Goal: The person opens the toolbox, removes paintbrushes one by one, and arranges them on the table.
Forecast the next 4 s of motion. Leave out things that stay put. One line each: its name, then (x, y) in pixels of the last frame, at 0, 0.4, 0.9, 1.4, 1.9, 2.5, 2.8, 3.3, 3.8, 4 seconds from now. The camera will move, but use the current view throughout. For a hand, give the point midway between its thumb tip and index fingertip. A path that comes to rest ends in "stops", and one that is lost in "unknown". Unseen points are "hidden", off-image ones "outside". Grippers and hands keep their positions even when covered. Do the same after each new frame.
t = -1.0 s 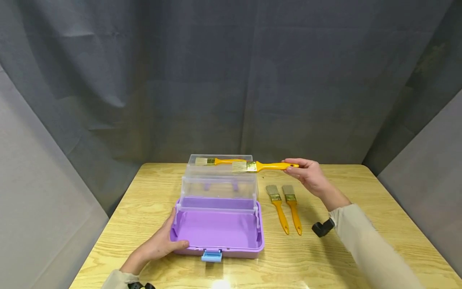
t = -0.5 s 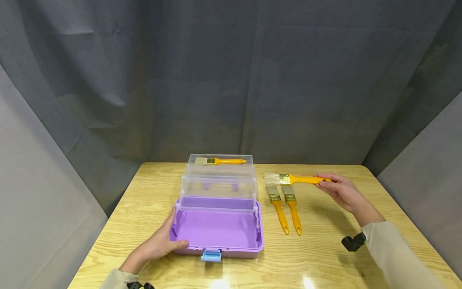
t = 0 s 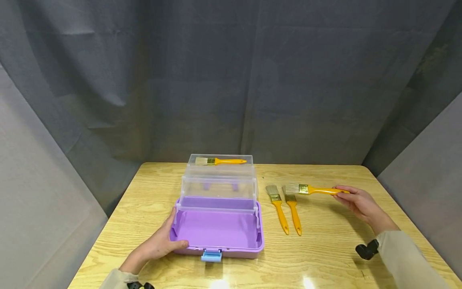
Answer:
yellow-handled paintbrush: (316, 189) (324, 191) (326, 194) (320, 203) (314, 205) (311, 206) stops
right hand: (340, 189) (349, 191) (349, 196) (335, 208) (323, 215) (319, 215) (319, 215) (319, 218) (313, 203) (303, 189)

